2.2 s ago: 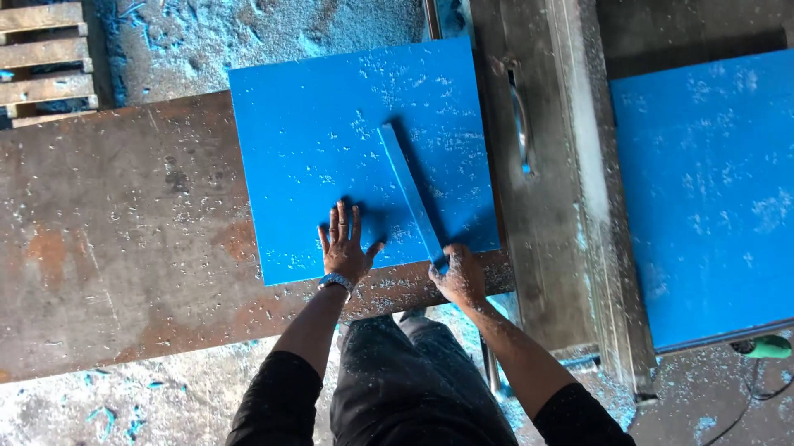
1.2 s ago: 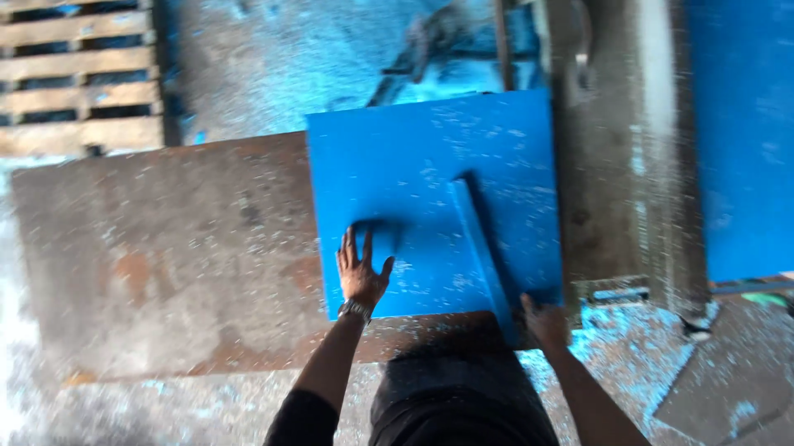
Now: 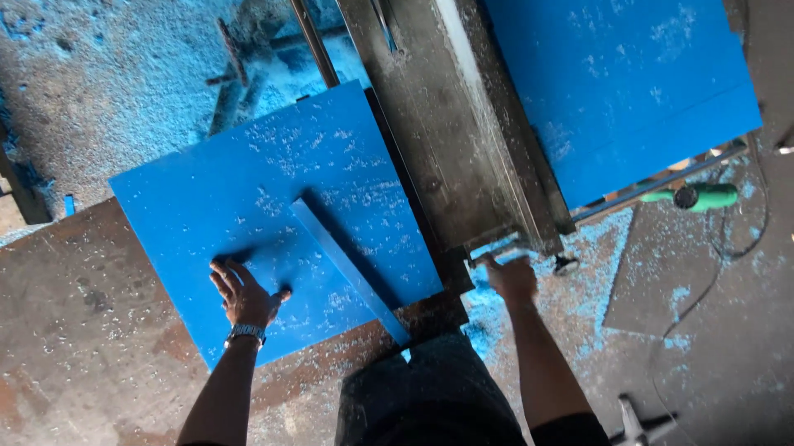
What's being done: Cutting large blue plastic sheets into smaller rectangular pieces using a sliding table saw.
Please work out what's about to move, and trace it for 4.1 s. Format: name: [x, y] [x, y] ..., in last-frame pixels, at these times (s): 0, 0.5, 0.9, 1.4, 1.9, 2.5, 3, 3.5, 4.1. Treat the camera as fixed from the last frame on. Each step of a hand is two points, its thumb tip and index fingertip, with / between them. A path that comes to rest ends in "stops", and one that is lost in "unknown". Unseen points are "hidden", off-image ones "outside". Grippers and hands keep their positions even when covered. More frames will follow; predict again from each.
large blue plastic sheet: [278, 225] [349, 215] [335, 221] [376, 218] [375, 201] [380, 190] [402, 154] [364, 151] [359, 159]
blue push stick: [351, 273] [351, 273] [351, 273] [351, 273] [351, 273] [351, 273] [453, 216] [535, 323] [563, 324]
left hand: [287, 294]/[228, 263] [278, 267]/[227, 256] [267, 274]/[211, 272] [307, 264]/[254, 256] [312, 254]/[256, 250] [318, 245]/[263, 234] [395, 250]/[385, 218] [390, 266]/[356, 215] [384, 272]/[348, 218]
right hand: [481, 256]/[495, 286] [484, 309]/[478, 285] [477, 287]/[485, 281] [492, 271]/[510, 298] [503, 256]/[509, 285] [498, 256]/[504, 277] [497, 286]/[505, 283] [552, 376]/[566, 388] [559, 365]/[577, 380]

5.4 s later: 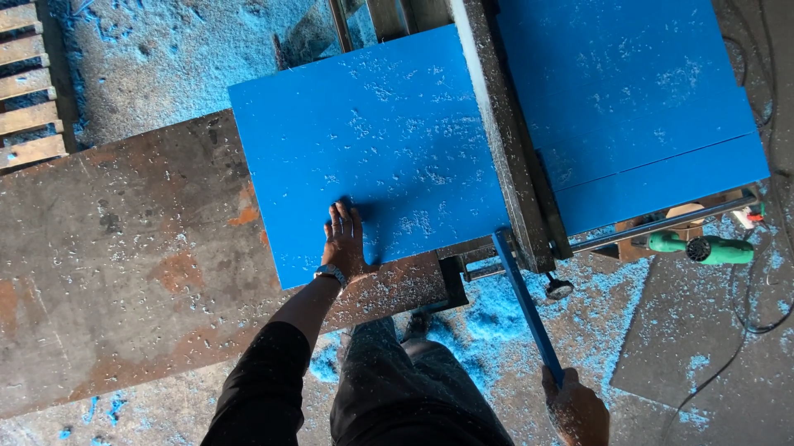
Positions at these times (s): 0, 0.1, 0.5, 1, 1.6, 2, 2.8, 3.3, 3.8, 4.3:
large blue plastic sheet: [370, 154] [369, 152] [361, 135] [349, 89] [330, 38] [320, 7] outside outside outside outside
blue push stick: [528, 307] [528, 306] [523, 283] [510, 234] [494, 171] [484, 141] [468, 104] [454, 53] outside outside
rusty metal sliding saw table: [161, 254] [161, 254] [150, 243] [148, 188] [146, 130] [129, 103] [107, 69] [106, 51] outside outside
left hand: [378, 265]/[352, 209] [377, 264]/[351, 208] [373, 250]/[344, 191] [361, 212]/[334, 147] [349, 162]/[319, 96] [340, 138]/[307, 70] [330, 105]/[294, 36] [313, 80]/[277, 13] [286, 18]/outside outside
right hand: [546, 374]/[563, 392] [546, 373]/[563, 389] [541, 349]/[559, 366] [528, 300]/[545, 315] [512, 238]/[529, 252] [504, 209]/[523, 227] [491, 168]/[511, 185] [465, 118]/[495, 133] [366, 47]/[385, 63] outside

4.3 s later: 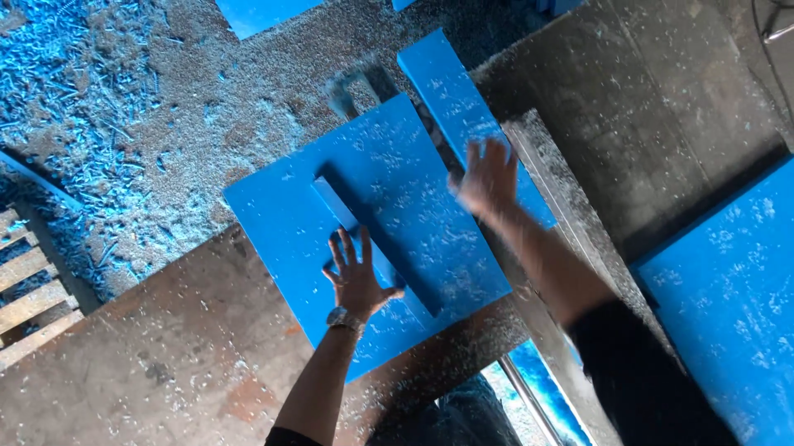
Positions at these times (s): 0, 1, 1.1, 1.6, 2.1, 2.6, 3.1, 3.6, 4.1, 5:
large blue plastic sheet: [368, 233] [351, 235] [351, 233] [340, 248] [351, 253] [365, 241] [367, 248] [373, 267] [419, 332] outside
blue push stick: [375, 248] [375, 248] [375, 248] [375, 248] [375, 248] [375, 248] [375, 248] [375, 248] [375, 248] outside
narrow blue plastic strip: [471, 126] [655, 111] [695, 128] [688, 207] [667, 188] [676, 191] [686, 193] [686, 193] [686, 193] hidden
rusty metal sliding saw table: [217, 365] [217, 365] [217, 365] [217, 365] [217, 365] [217, 365] [201, 411] [209, 429] outside outside
left hand: [408, 293]/[364, 228] [388, 285]/[346, 219] [386, 287]/[343, 222] [369, 304]/[324, 240] [382, 306]/[337, 246] [400, 304]/[342, 252] [391, 336]/[326, 306] [401, 358]/[338, 327] [442, 422]/[380, 392] outside
right hand: [448, 177]/[473, 145] [662, 74]/[697, 63] [692, 101]/[735, 103] [669, 184]/[720, 200] [655, 172]/[704, 180] [498, 207]/[504, 188] [421, 237]/[460, 205] [434, 318]/[439, 287] [472, 387]/[481, 384] outside

